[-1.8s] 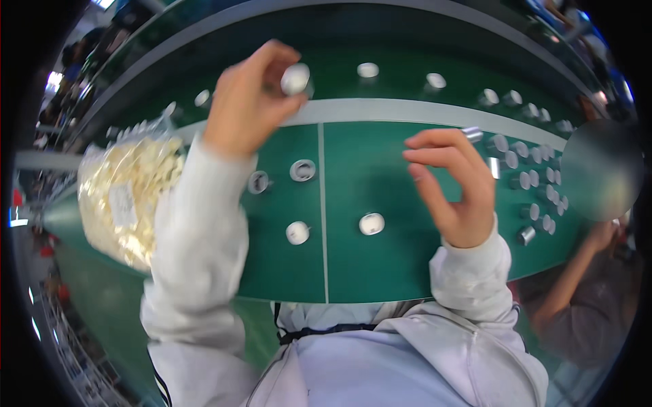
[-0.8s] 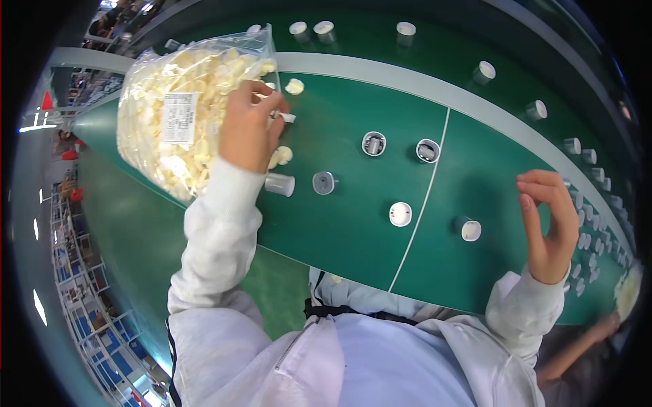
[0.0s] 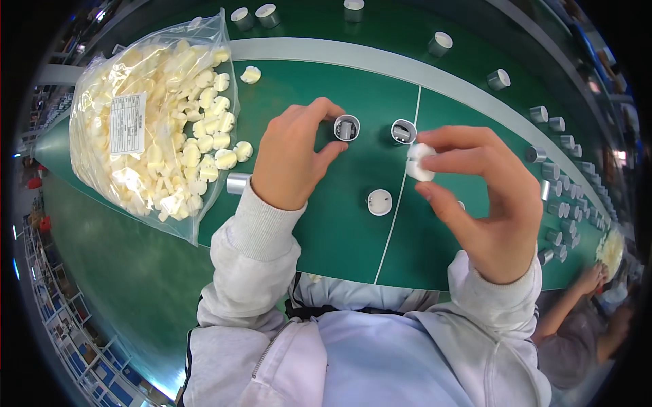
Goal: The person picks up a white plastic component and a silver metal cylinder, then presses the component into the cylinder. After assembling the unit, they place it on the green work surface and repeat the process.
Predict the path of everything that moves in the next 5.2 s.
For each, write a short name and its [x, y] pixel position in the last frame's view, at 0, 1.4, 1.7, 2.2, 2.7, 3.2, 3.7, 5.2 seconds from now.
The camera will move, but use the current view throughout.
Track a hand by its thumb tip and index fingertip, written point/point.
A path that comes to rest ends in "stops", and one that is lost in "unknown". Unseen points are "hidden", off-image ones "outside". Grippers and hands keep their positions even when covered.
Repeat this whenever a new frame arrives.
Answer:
silver metal cylinder: [346, 128] hidden [351, 234] [354, 234] [371, 260] [464, 230] outside [459, 22]
white plastic cap: [420, 162] hidden hidden [366, 232] [376, 265] [410, 55] outside [463, 18]
left hand: [334, 152]/[337, 117] [402, 179]/[407, 166] [280, 128]/[261, 121] [351, 255]/[336, 219] [368, 277]/[353, 232] [405, 241]/[461, 205] [409, 3]/outside [423, 168]/[430, 120]
right hand: [433, 189]/[434, 164] [402, 216]/[415, 199] [416, 190]/[420, 173] [427, 223]/[427, 203] [386, 271]/[382, 247] [432, 242]/[465, 229] [540, 168]/[560, 138] [482, 216]/[505, 189]

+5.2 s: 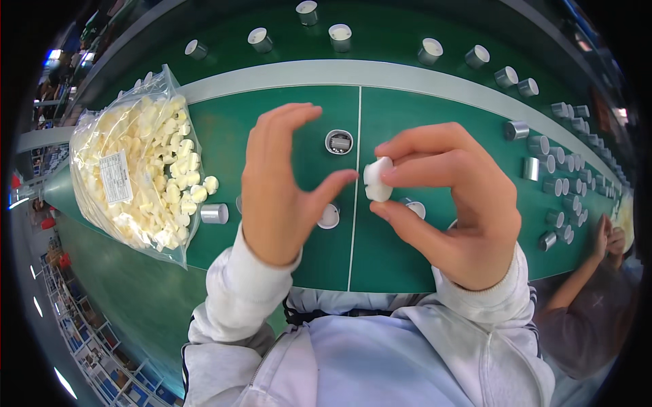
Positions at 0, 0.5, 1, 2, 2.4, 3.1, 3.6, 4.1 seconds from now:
silver metal cylinder: [339, 141] [370, 178] [378, 211] [387, 237] [380, 235] [381, 233] [397, 207] [390, 187]
white plastic cap: [378, 179] [403, 189] [384, 213] [390, 238] [383, 236] [391, 233] [398, 211] hidden
left hand: [339, 166]/[321, 119] [364, 200]/[384, 145] [356, 231]/[383, 178] [353, 259]/[383, 199] [351, 261]/[376, 201] [358, 255]/[398, 200] [364, 229]/[303, 127] [366, 204]/[374, 147]
right hand: [386, 208]/[391, 175] [412, 206]/[420, 185] [400, 244]/[388, 222] [400, 271]/[392, 251] [393, 269]/[387, 231] [411, 242]/[403, 224] [404, 227]/[406, 184] [400, 228]/[400, 198]

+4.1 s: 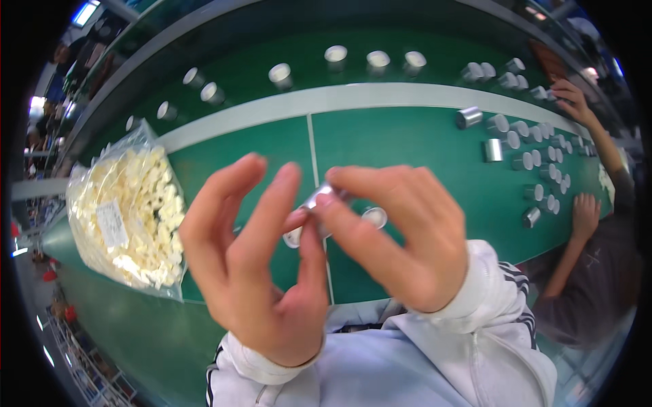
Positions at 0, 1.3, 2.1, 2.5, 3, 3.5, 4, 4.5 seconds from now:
silver metal cylinder: [322, 197] [413, 175] [412, 175] [412, 174] [414, 174] [419, 174] [384, 157] [324, 133]
white plastic cap: hidden [415, 183] [425, 166] [420, 169] [419, 172] [419, 173] [381, 157] [317, 135]
left hand: [309, 217]/[283, 166] [402, 188]/[408, 144] [414, 176]/[408, 163] [406, 190]/[416, 149] [407, 189]/[415, 152] [413, 189]/[417, 154] [414, 193]/[420, 167] [298, 174]/[279, 127]
right hand: [349, 233]/[333, 205] [428, 205]/[426, 187] [428, 186]/[434, 167] [428, 191]/[423, 172] [430, 194]/[424, 173] [428, 191]/[425, 170] [425, 188]/[426, 174] [363, 139]/[350, 126]

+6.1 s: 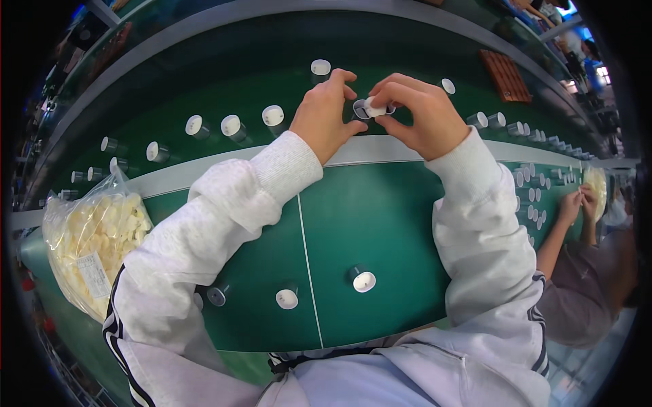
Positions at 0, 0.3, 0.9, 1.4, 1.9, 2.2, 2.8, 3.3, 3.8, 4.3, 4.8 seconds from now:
silver metal cylinder: [362, 109] [364, 108] [358, 107] [361, 103] [419, 212] [413, 332] [406, 388] [357, 306] [379, 48] [345, 54] [345, 54]
white plastic cap: [375, 106] [366, 105] [359, 106] [360, 102] [410, 206] [406, 316] [375, 304] [351, 294] hidden hidden hidden
white plastic cap: hidden hidden hidden hidden hidden hidden hidden hidden hidden [210, 272] [397, 181]
left hand: [361, 123]/[355, 81] [361, 123]/[357, 84] [358, 120]/[354, 83] [359, 118]/[360, 79] [394, 244]/[352, 98] [376, 351]/[360, 219] [385, 369]/[368, 372] [346, 307]/[314, 245] [180, 279]/[165, 268] [211, 276]/[202, 271] [333, 206]/[341, 143]
right hand: [385, 116]/[382, 101] [374, 116]/[372, 105] [372, 115]/[368, 104] [371, 114]/[366, 103] [417, 246]/[412, 175] [413, 316]/[415, 300] [411, 351]/[432, 355] [378, 287]/[366, 281] [385, 51]/[372, 31] [366, 170]/[343, 126] [413, 215]/[413, 173]

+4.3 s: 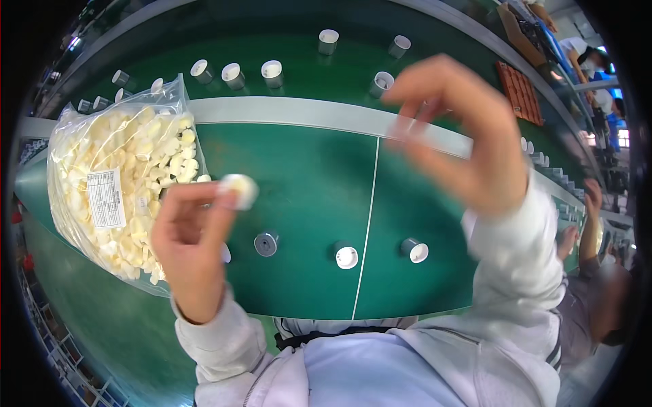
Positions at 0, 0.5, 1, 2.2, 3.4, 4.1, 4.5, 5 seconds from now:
silver metal cylinder: [382, 83] [382, 83] [370, 80] [457, 219] stops
silver metal cylinder: [446, 104] [446, 104] [446, 104] [435, 145] [472, 286] [479, 293] [475, 297] [489, 302]
white plastic cap: [237, 191] [443, 136] [416, 99] [513, 217] [484, 293] [483, 296] [478, 299] [491, 303]
left hand: [238, 195]/[229, 190] [376, 147]/[396, 97] [368, 98]/[378, 72] [435, 171]/[444, 130] [443, 302]/[481, 251] [445, 309]/[483, 252] [436, 305]/[480, 253] [446, 312]/[487, 262]
right hand: [405, 127]/[396, 88] [438, 169]/[444, 135] [418, 125]/[410, 96] [490, 234]/[505, 216] [465, 299]/[481, 290] [456, 312]/[468, 296] [457, 314]/[478, 286] [464, 322]/[481, 297]

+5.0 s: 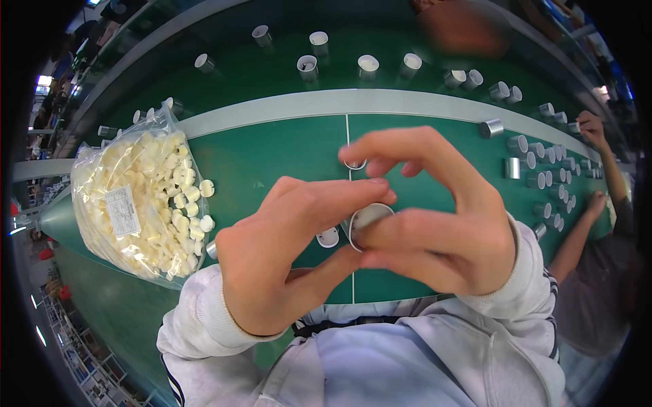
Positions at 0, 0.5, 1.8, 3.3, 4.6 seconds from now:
silver metal cylinder: [371, 226] [239, 64] [152, 90] stops
white plastic cap: [372, 226] [244, 63] [148, 89] stops
silver metal cylinder: [308, 67] [308, 67] [180, 237] [371, 232] [347, 252]
white plastic cap: hidden hidden hidden [379, 240] [341, 259]
left hand: [356, 253]/[359, 183] [259, 77]/[238, 70] [188, 243]/[170, 225] [368, 246]/[362, 188] [329, 267]/[328, 214]
right hand: [373, 260]/[371, 224] [401, 134]/[389, 58] [224, 200]/[207, 191] [391, 268]/[383, 254] [355, 296]/[341, 259]

